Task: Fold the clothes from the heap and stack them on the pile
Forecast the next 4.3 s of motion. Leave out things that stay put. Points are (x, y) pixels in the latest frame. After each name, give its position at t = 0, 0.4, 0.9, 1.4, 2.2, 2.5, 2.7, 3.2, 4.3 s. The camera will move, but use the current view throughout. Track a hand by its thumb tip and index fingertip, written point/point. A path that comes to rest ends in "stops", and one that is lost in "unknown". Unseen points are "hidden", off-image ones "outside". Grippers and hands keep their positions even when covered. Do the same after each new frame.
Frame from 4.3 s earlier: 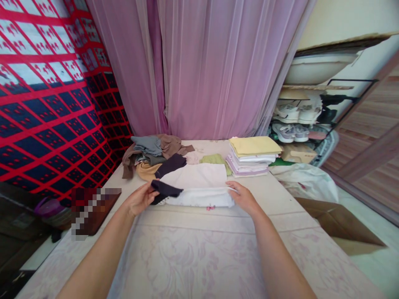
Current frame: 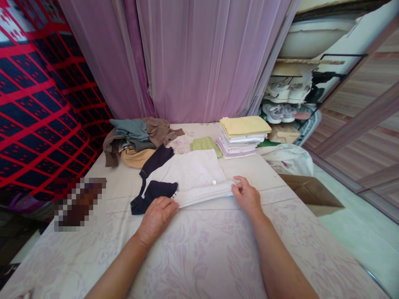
left hand: (177, 207)/(177, 207) (182, 208)/(183, 204) (178, 196)/(182, 192) (174, 193)/(176, 191) (199, 219)/(201, 200) stops
right hand: (232, 186)/(231, 180) (228, 185)/(224, 183) (217, 192)/(213, 193) (216, 193)/(211, 192) (208, 203)/(206, 188) (227, 190)/(222, 181) (231, 186)/(229, 182) (234, 191)/(233, 192) (234, 196)/(233, 196)

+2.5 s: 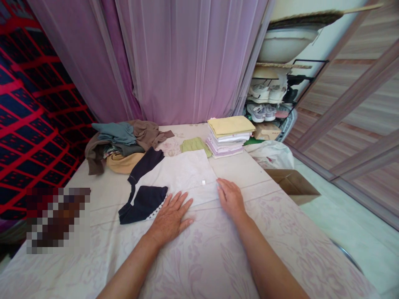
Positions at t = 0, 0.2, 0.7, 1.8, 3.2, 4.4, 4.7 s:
left hand: (192, 220)/(193, 201) (192, 221)/(194, 201) (192, 221)/(193, 200) (191, 220)/(192, 199) (193, 222)/(190, 199) (127, 225)/(126, 225) (125, 220)/(127, 217)
right hand: (218, 189)/(213, 181) (222, 185)/(220, 181) (225, 189)/(224, 191) (225, 194)/(224, 195) (204, 201)/(203, 188) (152, 192)/(153, 191) (163, 188)/(163, 188)

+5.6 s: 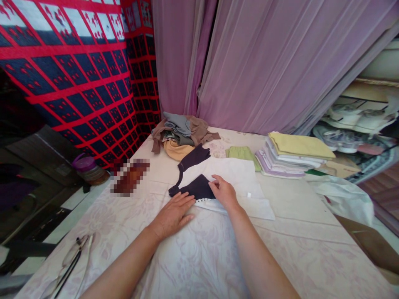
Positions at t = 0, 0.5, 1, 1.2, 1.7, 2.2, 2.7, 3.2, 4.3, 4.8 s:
left hand: (193, 217)/(197, 202) (193, 218)/(197, 202) (192, 218)/(198, 201) (193, 217)/(197, 200) (193, 217)/(197, 200) (193, 217)/(198, 200) (193, 218)/(199, 201) (189, 208)/(192, 198) (178, 196)/(179, 194) (174, 193)/(175, 192)
right hand: (210, 182)/(210, 177) (208, 178)/(207, 173) (214, 191)/(213, 181) (216, 185)/(216, 178) (215, 189)/(218, 195) (218, 191)/(215, 182) (200, 180)/(199, 177) (212, 190)/(207, 191) (210, 185)/(209, 181) (211, 185)/(211, 178)

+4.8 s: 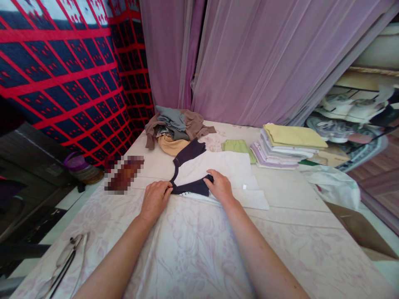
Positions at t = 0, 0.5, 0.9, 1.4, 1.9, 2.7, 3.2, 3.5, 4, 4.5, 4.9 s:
left hand: (170, 189)/(171, 188) (169, 190)/(171, 185) (165, 188)/(168, 188) (183, 200)/(189, 191) (201, 196)/(204, 194) (188, 170)/(185, 172) (190, 172)/(193, 157) (192, 172)/(195, 161) (195, 175)/(197, 172) (188, 186)/(191, 178) (179, 181)/(179, 182)
right hand: (207, 179)/(207, 172) (195, 198)/(192, 184) (204, 196)/(199, 192) (221, 188)/(215, 186) (221, 190)/(216, 187) (218, 184)/(214, 181) (209, 181)/(206, 178) (211, 180)/(208, 176) (211, 183)/(207, 177) (203, 175)/(201, 173) (200, 184)/(194, 183)

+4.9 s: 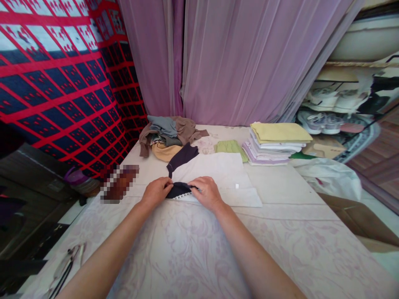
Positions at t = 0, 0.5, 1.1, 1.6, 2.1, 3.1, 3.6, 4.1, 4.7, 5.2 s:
left hand: (172, 186)/(173, 187) (170, 186)/(173, 185) (178, 192)/(182, 188) (172, 185)/(179, 183) (182, 191)/(183, 184) (193, 205)/(194, 188) (184, 205)/(183, 188) (160, 191)/(159, 192) (161, 193)/(158, 195) (163, 195)/(169, 187)
right hand: (192, 187)/(186, 187) (191, 200)/(185, 198) (191, 195)/(187, 193) (192, 195)/(187, 194) (204, 184)/(204, 180) (200, 198)/(199, 185) (201, 198)/(201, 185) (205, 196)/(203, 185) (197, 184)/(192, 181) (169, 166)/(169, 163)

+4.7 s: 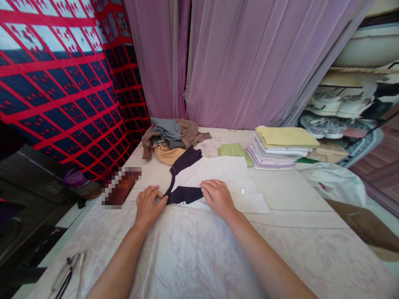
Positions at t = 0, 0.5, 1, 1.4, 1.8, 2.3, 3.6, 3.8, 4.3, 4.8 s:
left hand: (164, 197)/(161, 200) (166, 199)/(173, 192) (163, 196)/(166, 196) (162, 198)/(164, 199) (166, 202)/(165, 201) (163, 197)/(164, 200) (161, 202)/(164, 200) (160, 202)/(164, 201) (160, 198)/(162, 193) (159, 199)/(162, 195)
right hand: (202, 189)/(197, 186) (172, 169)/(172, 166) (172, 168)/(172, 164) (172, 171)/(171, 173) (179, 197)/(177, 197) (180, 206)/(180, 207) (173, 209)/(170, 195) (178, 205)/(176, 190) (185, 206)/(182, 194) (193, 211)/(187, 201)

